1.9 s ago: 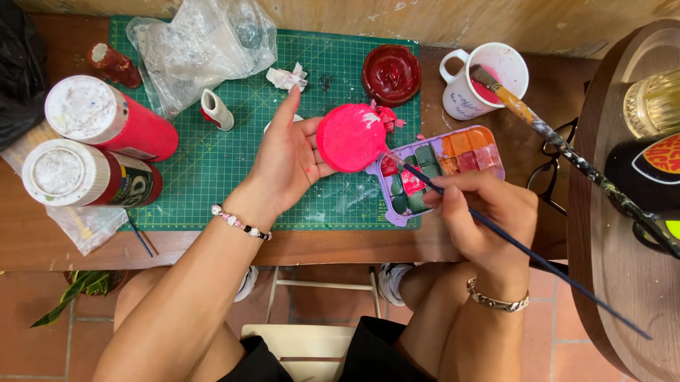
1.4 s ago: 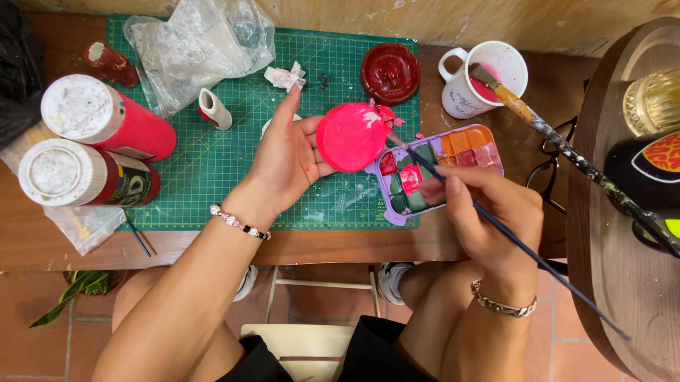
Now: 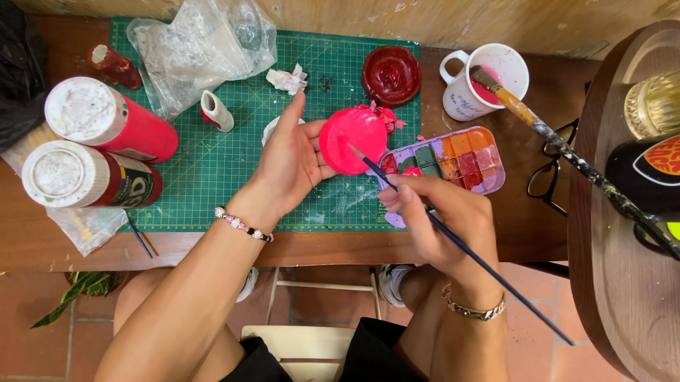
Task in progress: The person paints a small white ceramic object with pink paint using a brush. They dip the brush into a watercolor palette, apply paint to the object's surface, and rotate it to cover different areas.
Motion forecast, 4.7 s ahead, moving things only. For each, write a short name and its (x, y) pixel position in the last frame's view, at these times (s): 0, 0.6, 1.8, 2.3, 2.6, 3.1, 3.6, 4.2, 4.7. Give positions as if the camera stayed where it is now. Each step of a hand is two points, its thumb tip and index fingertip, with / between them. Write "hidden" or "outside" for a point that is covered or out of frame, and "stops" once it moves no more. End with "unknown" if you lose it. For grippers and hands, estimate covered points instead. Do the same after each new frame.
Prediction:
thin dark blue paintbrush: (459, 243) (454, 248) (473, 207) (473, 207) (461, 212) (450, 222) (453, 224) (471, 229) (458, 245)
right hand: (402, 188)/(387, 184) (403, 186)/(388, 181) (440, 156)/(413, 151) (448, 154)/(422, 148) (444, 155)/(418, 149) (424, 163)/(393, 161) (417, 169)/(383, 170) (443, 174)/(396, 169) (402, 188)/(363, 190)

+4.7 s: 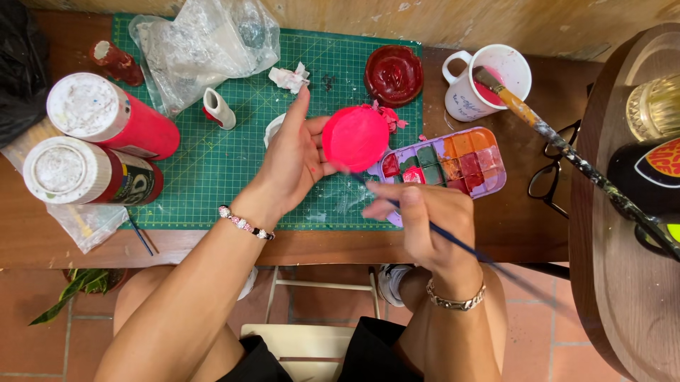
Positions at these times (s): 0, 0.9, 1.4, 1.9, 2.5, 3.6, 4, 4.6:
round pink-painted ceramic dish: (356, 139) (350, 118) (330, 96) (340, 107) (340, 114) (347, 123) (353, 128) (354, 129)
thin dark blue paintbrush: (463, 246) (484, 243) (466, 242) (481, 238) (493, 242) (532, 228) (504, 243) (494, 247)
left hand: (304, 90)/(358, 121) (288, 87)/(344, 100) (256, 83)/(309, 89) (271, 82)/(334, 88) (276, 81)/(332, 87) (295, 86)/(343, 97) (300, 88)/(346, 100) (305, 91)/(352, 103)
right hand: (408, 189)/(368, 191) (408, 182)/(391, 174) (414, 180)/(398, 174) (432, 182)/(418, 169) (431, 182)/(412, 176) (477, 181)/(458, 173) (452, 183)/(437, 170) (444, 186)/(429, 172)

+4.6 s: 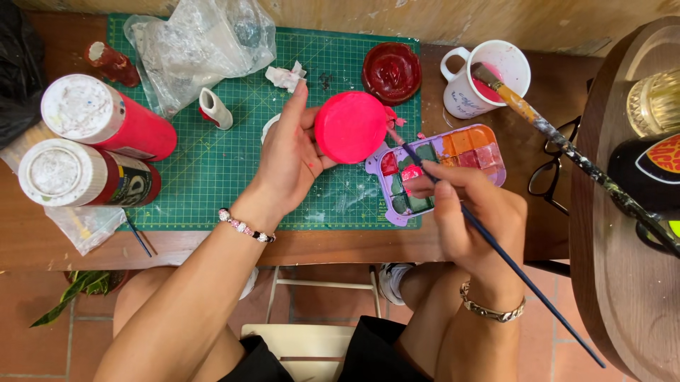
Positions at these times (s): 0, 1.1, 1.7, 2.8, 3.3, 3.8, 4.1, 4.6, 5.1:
thin dark blue paintbrush: (493, 244) (465, 249) (447, 240) (519, 257) (520, 221) (504, 214) (484, 216) (517, 217) (491, 222)
left hand: (301, 88)/(349, 100) (297, 87)/(347, 100) (302, 89)/(352, 107) (291, 84)/(339, 94) (283, 83)/(338, 100) (286, 81)/(343, 101) (291, 84)/(343, 96) (290, 83)/(343, 96) (299, 85)/(347, 100)
right hand: (442, 183)/(427, 169) (406, 197)/(386, 179) (398, 194)/(382, 167) (435, 196)/(413, 186) (464, 176)/(433, 174) (445, 175)/(417, 170) (424, 181)/(400, 175) (453, 177)/(424, 174) (434, 182)/(408, 170)

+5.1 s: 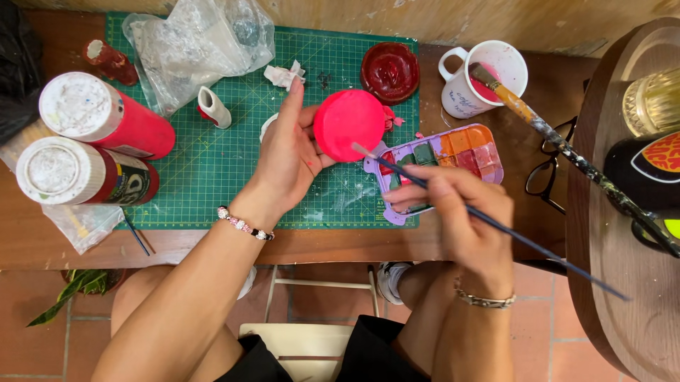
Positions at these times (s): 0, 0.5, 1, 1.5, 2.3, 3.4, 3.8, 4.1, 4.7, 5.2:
round pink-painted ceramic dish: (350, 125) (343, 120) (342, 117) (343, 120) (339, 119) (338, 140) (341, 148) (339, 149) (340, 146) (351, 140)
thin dark blue paintbrush: (489, 221) (484, 230) (509, 223) (502, 241) (496, 224) (520, 252) (507, 242) (503, 238) (496, 233) (444, 203)
left hand: (298, 84)/(346, 99) (289, 81)/(338, 99) (282, 80)/(336, 96) (285, 82)/(336, 99) (294, 84)/(333, 91) (300, 89)/(342, 106) (305, 90)/(343, 118) (306, 90)/(342, 119) (304, 91)/(335, 115) (300, 93)/(337, 113)
right hand: (432, 181)/(406, 169) (427, 188)/(402, 176) (457, 176)/(442, 163) (434, 187)/(416, 179) (456, 180)/(437, 164) (459, 207)/(438, 199) (464, 200)/(444, 185) (462, 197)/(441, 183) (455, 193)/(434, 175) (420, 155)/(409, 134)

